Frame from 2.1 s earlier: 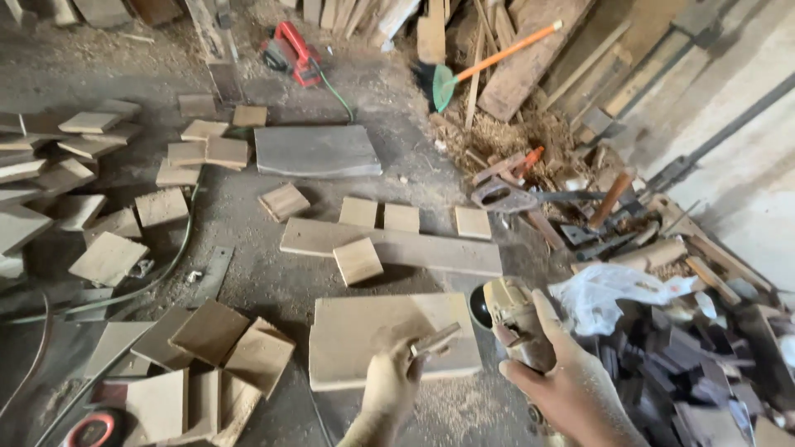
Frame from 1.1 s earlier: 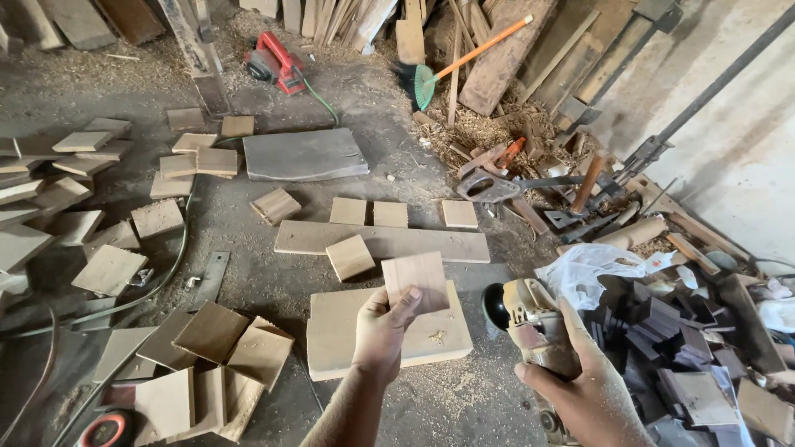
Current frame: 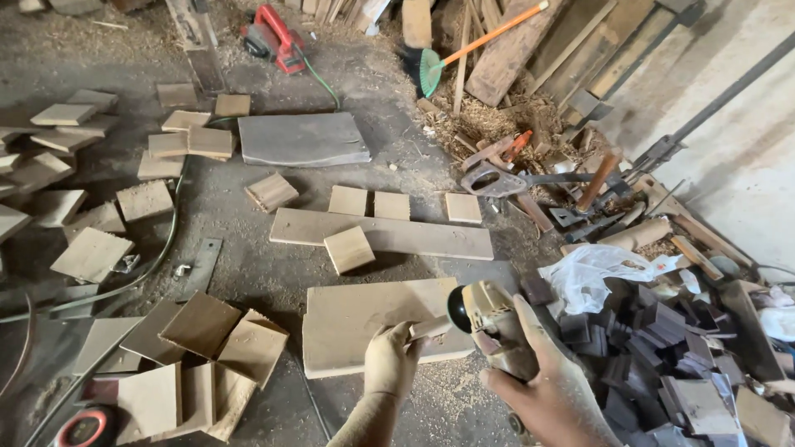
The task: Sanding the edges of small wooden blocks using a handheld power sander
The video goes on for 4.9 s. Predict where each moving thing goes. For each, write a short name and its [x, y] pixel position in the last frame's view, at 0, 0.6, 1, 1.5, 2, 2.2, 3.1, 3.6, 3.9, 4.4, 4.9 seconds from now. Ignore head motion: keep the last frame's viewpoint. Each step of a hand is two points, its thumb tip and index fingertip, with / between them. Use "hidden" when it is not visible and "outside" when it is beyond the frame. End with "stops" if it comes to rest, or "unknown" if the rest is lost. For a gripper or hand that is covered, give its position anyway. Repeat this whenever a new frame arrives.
handheld power sander: [497, 327] [446, 333] [486, 315] [442, 328] [518, 310] [529, 324] [464, 324] [484, 321] [478, 317] [497, 314] [493, 315]
small square wooden block: [429, 330] [417, 344] [429, 324] [431, 325] [433, 326] [433, 330] [428, 338] [431, 333] stops
right hand: [492, 383]/[521, 305] [453, 389]/[463, 308] [480, 361]/[506, 279] [454, 384]/[464, 297] [510, 357]/[542, 287] [517, 373]/[554, 302] [472, 384]/[483, 298] [480, 371]/[504, 285] [475, 368]/[498, 282] [489, 363]/[515, 282] [487, 362]/[511, 280]

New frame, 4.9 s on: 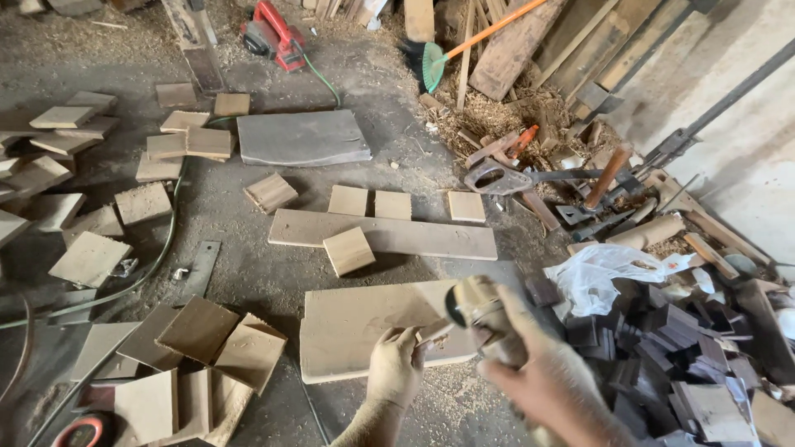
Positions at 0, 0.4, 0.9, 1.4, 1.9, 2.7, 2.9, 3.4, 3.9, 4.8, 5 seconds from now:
handheld power sander: [489, 320] [556, 336] [568, 357] [550, 358] [539, 358] [481, 333] [460, 334] [449, 334] [454, 334] [525, 335] [513, 345]
small square wooden block: [434, 334] [436, 326] [432, 300] [426, 297] [430, 326] [426, 340] [419, 341] [415, 341] [418, 341] [422, 324] [431, 333]
left hand: [421, 344]/[424, 335] [427, 340]/[425, 341] [428, 316]/[429, 310] [421, 313]/[422, 308] [416, 339]/[412, 329] [425, 346]/[424, 339] [422, 346]/[420, 343] [419, 344]/[421, 344] [420, 344]/[420, 344] [415, 334]/[426, 314] [429, 367]/[425, 331]
right hand: [485, 370]/[508, 284] [540, 385]/[581, 309] [550, 404]/[591, 335] [534, 407]/[573, 334] [524, 407]/[563, 337] [477, 394]/[506, 305] [463, 395]/[481, 309] [450, 393]/[471, 298] [460, 389]/[481, 299] [510, 382]/[551, 312] [500, 392]/[541, 321]

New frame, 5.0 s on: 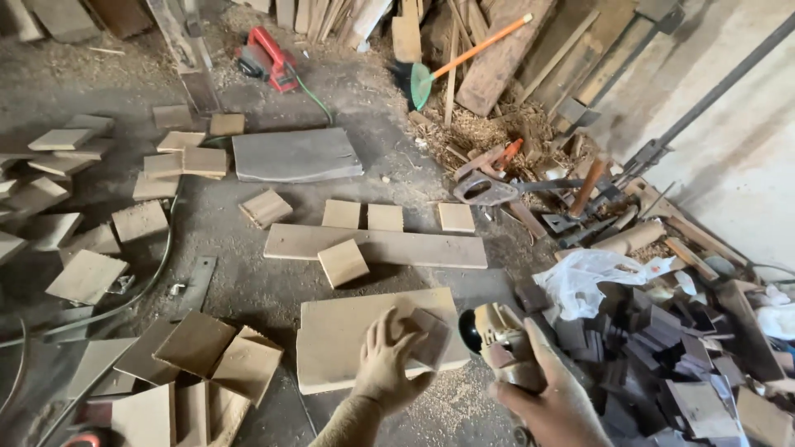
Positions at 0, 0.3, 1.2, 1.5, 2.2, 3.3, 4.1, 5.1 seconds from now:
handheld power sander: [507, 346] [497, 342] [463, 321] [454, 321] [454, 317] [441, 326] [433, 318] [539, 360]
left hand: [426, 371]/[421, 336] [434, 364]/[416, 329] [449, 410]/[426, 348] [453, 415]/[425, 353] [451, 422]/[425, 355] [443, 408]/[425, 357] [442, 415]/[426, 358] [462, 356]/[404, 316]
right hand: [494, 391]/[534, 323] [486, 386]/[519, 323] [456, 363]/[479, 300] [446, 360]/[469, 293] [453, 355]/[471, 290] [443, 363]/[461, 297] [435, 354]/[452, 289] [524, 399]/[560, 344]

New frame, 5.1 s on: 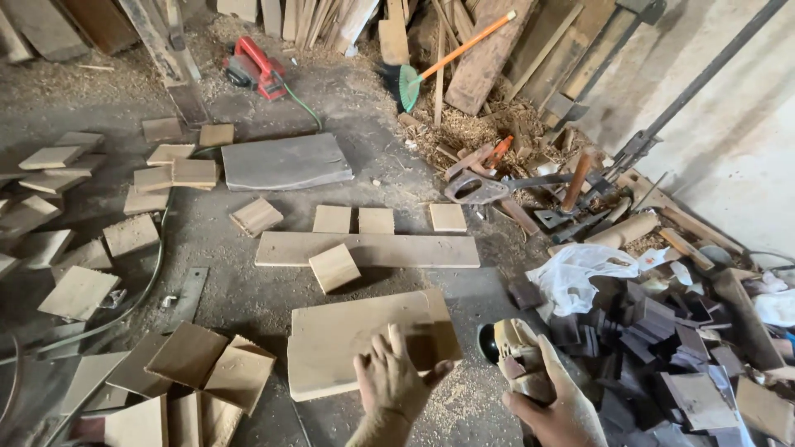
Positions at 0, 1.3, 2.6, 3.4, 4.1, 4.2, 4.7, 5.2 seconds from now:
handheld power sander: [523, 360] [446, 331] [406, 333] [425, 329] [522, 356] [522, 359] [502, 350] [444, 321]
small square wooden block: [429, 345] [414, 343] [409, 353] [411, 343] [434, 335] [433, 338] [417, 334] [404, 332]
left hand: [448, 360]/[390, 323] [445, 413]/[418, 365] [429, 407]/[414, 375] [441, 422]/[416, 371] [438, 357]/[425, 322] [441, 339]/[429, 326] [420, 357]/[413, 334] [424, 399]/[407, 351]
right hand: [509, 401]/[544, 343] [442, 372]/[458, 308] [406, 375]/[424, 305] [426, 368]/[440, 293] [505, 400]/[541, 339] [506, 403]/[541, 342] [491, 397]/[525, 335] [446, 362]/[460, 295]

